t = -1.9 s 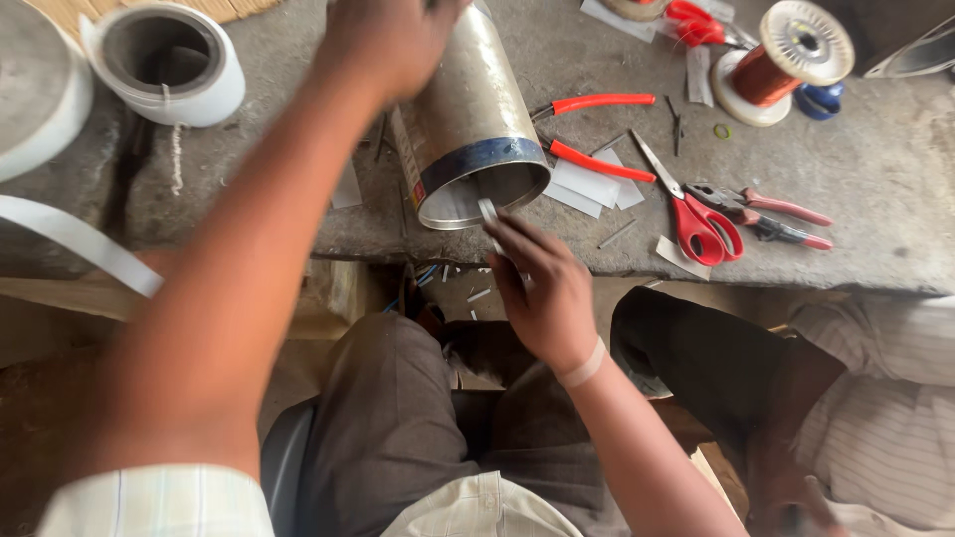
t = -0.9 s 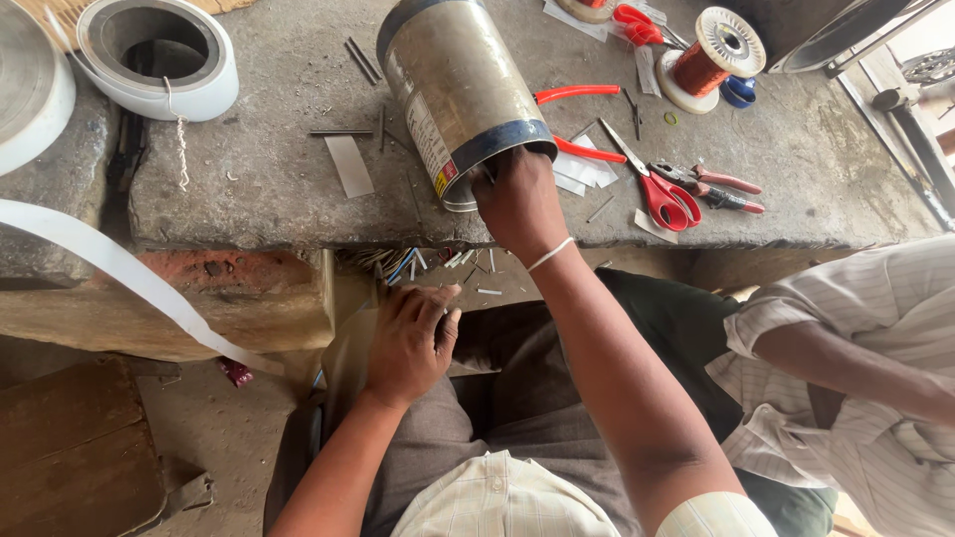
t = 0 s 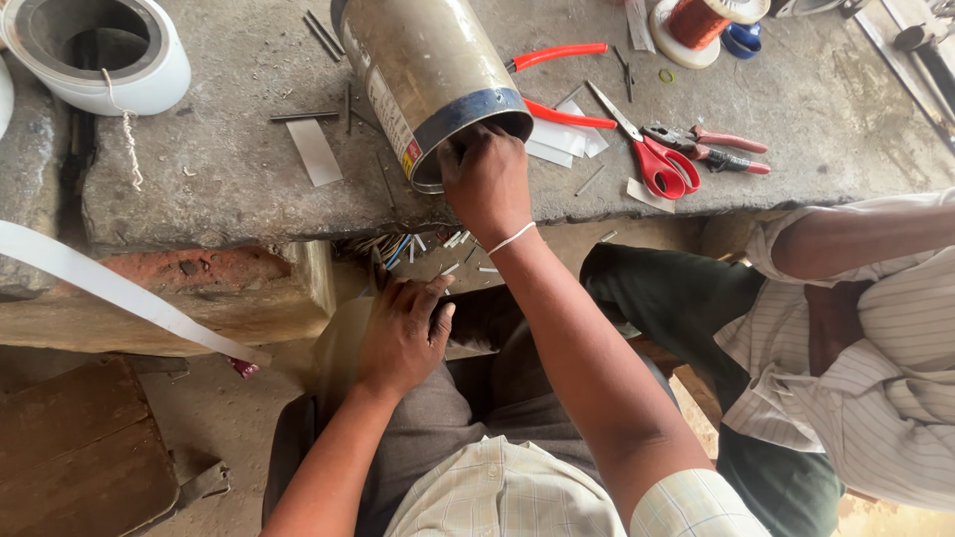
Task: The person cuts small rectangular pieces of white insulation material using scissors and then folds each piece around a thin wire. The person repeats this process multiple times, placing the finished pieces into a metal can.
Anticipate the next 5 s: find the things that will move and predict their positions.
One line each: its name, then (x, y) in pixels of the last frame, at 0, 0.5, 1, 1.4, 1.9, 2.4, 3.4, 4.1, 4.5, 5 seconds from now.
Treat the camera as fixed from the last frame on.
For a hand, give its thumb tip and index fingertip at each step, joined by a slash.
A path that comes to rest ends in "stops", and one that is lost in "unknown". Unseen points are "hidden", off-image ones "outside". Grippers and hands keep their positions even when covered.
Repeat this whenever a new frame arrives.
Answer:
white rectangular insulation piece: (315, 152) (315, 152) (315, 152) (315, 152) (315, 152) (315, 152) (315, 152) (308, 147) (341, 213) (485, 325)
white rectangular insulation piece: (558, 137) (558, 137) (558, 137) (558, 137) (558, 137) (558, 137) (558, 137) (543, 132) (562, 263) (498, 332)
left hand: (452, 307)/(449, 271) (453, 310)/(451, 272) (454, 315)/(453, 279) (453, 315)/(455, 282) (455, 320)/(457, 281) (455, 323)/(458, 281) (297, 154)/(282, 124) (308, 140)/(266, 94) (336, 241)/(343, 202) (464, 350)/(483, 311)
right hand: (431, 126)/(439, 124) (450, 133)/(468, 102) (441, 121)/(455, 98) (419, 134)/(418, 123) (438, 127)/(448, 114) (436, 121)/(443, 117) (580, 142)/(582, 123) (544, 148)/(549, 115) (571, 270)/(564, 263) (501, 334)/(495, 336)

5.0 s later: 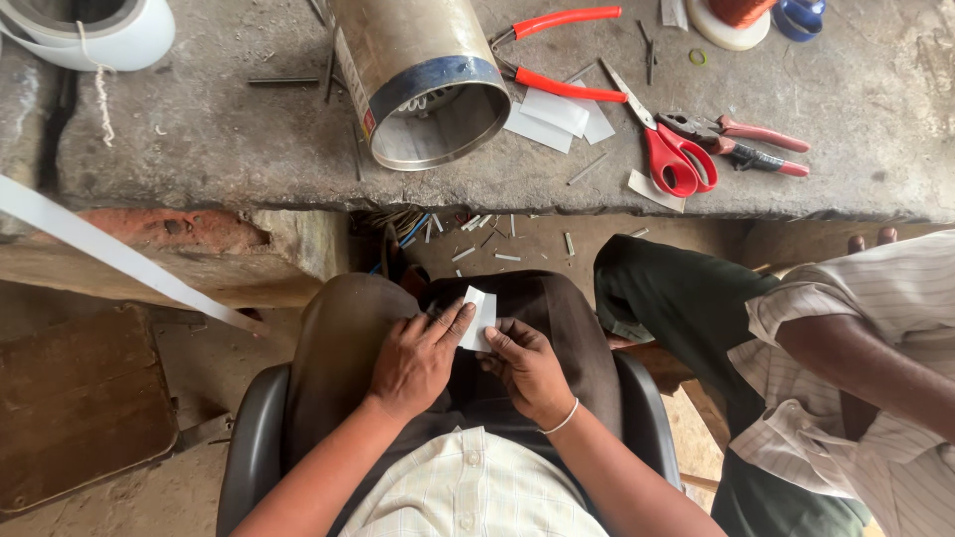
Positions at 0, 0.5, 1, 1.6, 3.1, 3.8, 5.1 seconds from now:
red-handled scissors: (667, 148) (667, 148) (667, 148) (667, 148) (667, 148) (575, 355) (501, 383)
white rectangular insulation piece: (473, 313) (466, 331) (462, 326) (462, 325) (463, 316) (459, 302) (456, 303)
white rectangular insulation piece: (480, 322) (470, 331) (464, 326) (463, 326) (463, 318) (452, 306) (446, 307)
left hand: (449, 337)/(471, 299) (464, 324)/(460, 282) (459, 322)/(456, 293) (454, 320)/(453, 293) (464, 318)/(461, 320) (453, 312)/(459, 298) (455, 312)/(452, 297)
right hand: (489, 325)/(484, 326) (471, 343)/(468, 336) (467, 347)/(465, 338) (474, 344)/(469, 337) (687, 170)/(698, 156) (592, 384)/(562, 358) (495, 420)/(488, 401)

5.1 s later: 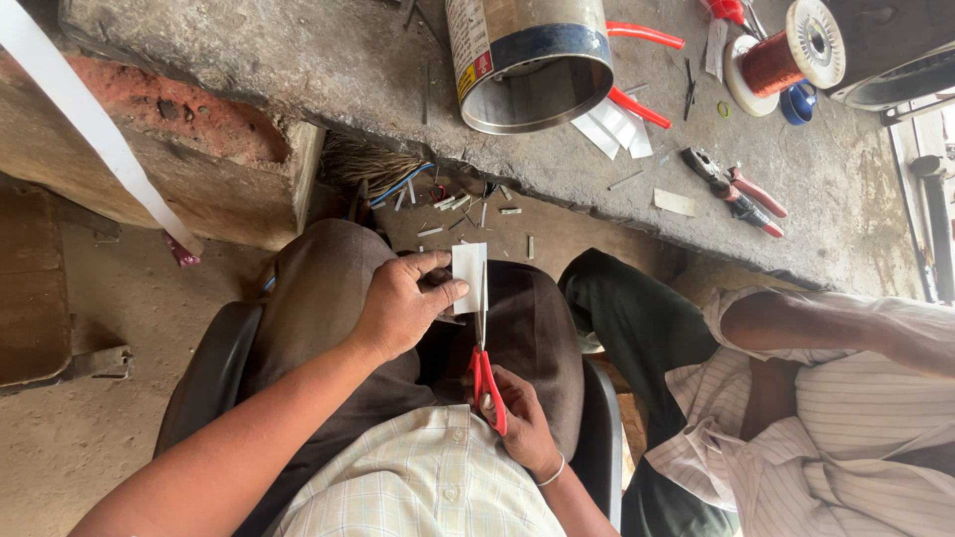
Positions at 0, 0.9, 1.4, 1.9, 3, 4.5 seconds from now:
red-handled scissors: (483, 365) (483, 365) (490, 360) (679, 247) (677, 179) (677, 179)
white rectangular insulation piece: (467, 277) (467, 276) (477, 297) (481, 299) (486, 330) (382, 65)
white rectangular insulation piece: (472, 279) (472, 278) (481, 298) (483, 302) (483, 334) (484, 318)
left hand: (465, 287)/(461, 271) (467, 287)/(466, 265) (477, 303)/(475, 283) (479, 309)/(481, 259) (478, 335)/(492, 299) (479, 306)/(473, 277)
right hand: (476, 401)/(464, 381) (474, 393)/(466, 383) (480, 386)/(472, 379) (669, 282)/(672, 273) (509, 310)/(490, 311) (479, 315)/(471, 316)

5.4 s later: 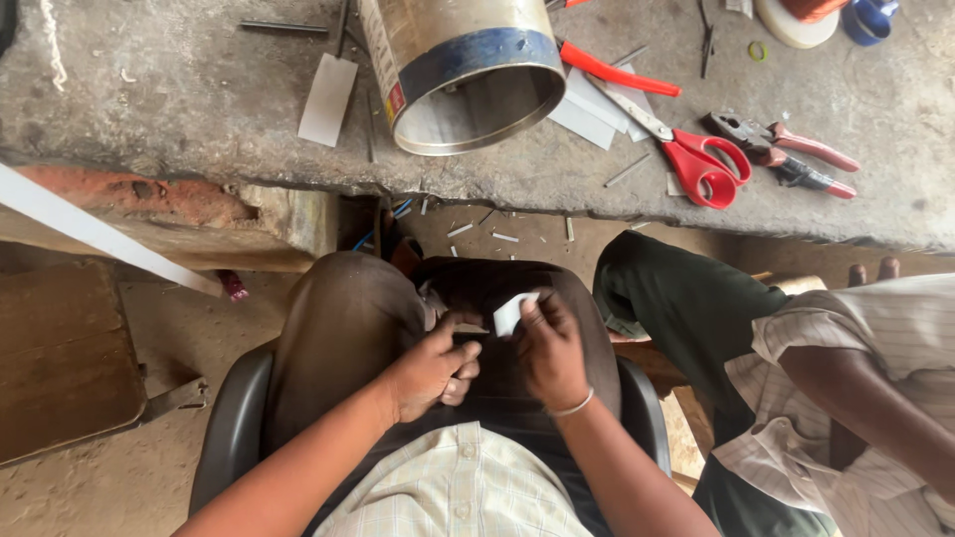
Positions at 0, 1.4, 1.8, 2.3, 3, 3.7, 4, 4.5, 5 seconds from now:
white rectangular insulation piece: (512, 313) (474, 358) (475, 360) (475, 359) (476, 358) (470, 354) (478, 351) (484, 353) (484, 358)
right hand: (522, 306)/(520, 304) (491, 340)/(487, 323) (489, 338)/(485, 327) (488, 334)/(486, 330) (490, 332)/(487, 327) (488, 332)/(483, 331) (491, 330)/(484, 327) (497, 330)/(490, 327) (499, 333)/(492, 333)

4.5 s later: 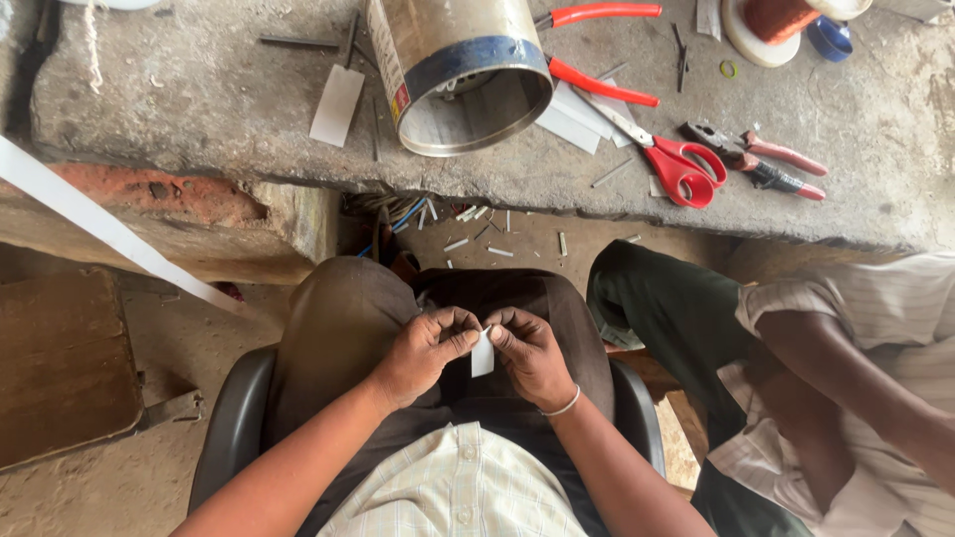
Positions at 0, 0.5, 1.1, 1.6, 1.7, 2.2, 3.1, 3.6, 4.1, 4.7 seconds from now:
white rectangular insulation piece: (482, 352) (481, 357) (477, 357) (477, 350) (477, 350) (477, 351) hidden hidden hidden (462, 343)
short thin metal wire: (482, 330) (481, 330) (468, 333) (456, 335) (456, 335) (457, 336) hidden hidden hidden hidden
left hand: (476, 335)/(480, 337) (475, 332)/(479, 333) (478, 339)/(480, 342) (466, 337)/(463, 332) (466, 338)/(462, 332) (465, 340)/(464, 333) (456, 346)/(458, 335) unknown
right hand: (495, 330)/(487, 328) (496, 332)/(489, 333) (491, 335)/(485, 339) (477, 337)/(479, 338) (475, 338)/(480, 338) (478, 345)/(485, 342) (475, 361)/(478, 342) unknown

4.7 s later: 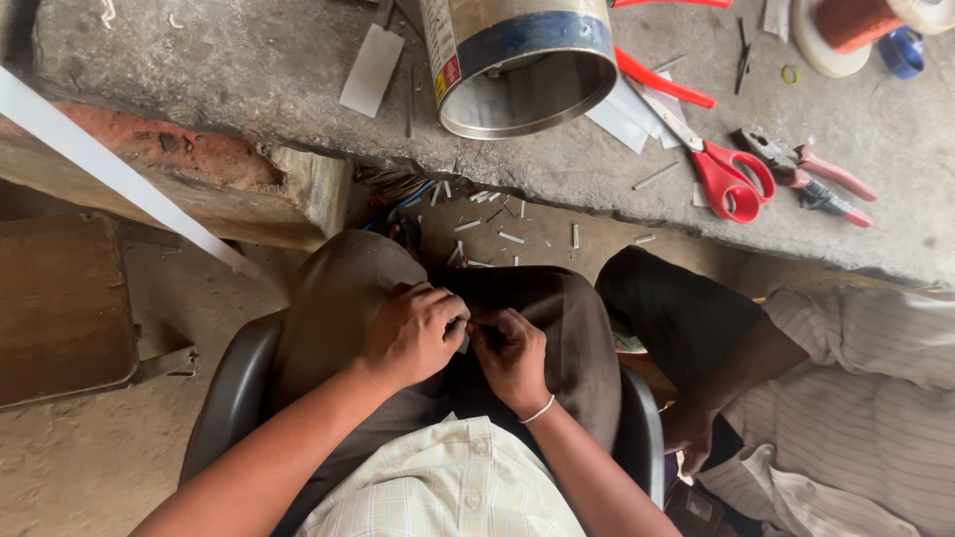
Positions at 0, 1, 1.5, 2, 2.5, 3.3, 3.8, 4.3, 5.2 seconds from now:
white rectangular insulation piece: (464, 339) (482, 344) (481, 338) (474, 339) (480, 331) (486, 309) (489, 323) (487, 323) (528, 121)
short thin metal wire: hidden (487, 320) (478, 322) (470, 323) (462, 324) hidden hidden (461, 304) (427, 288)
left hand: (463, 321)/(460, 317) (487, 326)/(483, 315) (478, 329)/(475, 325) (477, 321)/(472, 317) (454, 327)/(451, 310) (466, 303)/(467, 295) (472, 313)/(478, 308) (480, 312)/(481, 303) (466, 301)/(461, 275)
right hand: (471, 327)/(479, 321) (497, 327)/(499, 326) (489, 339)/(491, 331) (486, 324)/(490, 325) (496, 335)/(496, 326) (508, 315)/(505, 309) (478, 336)/(486, 306) (479, 348)/(488, 329) (515, 181)/(527, 135)

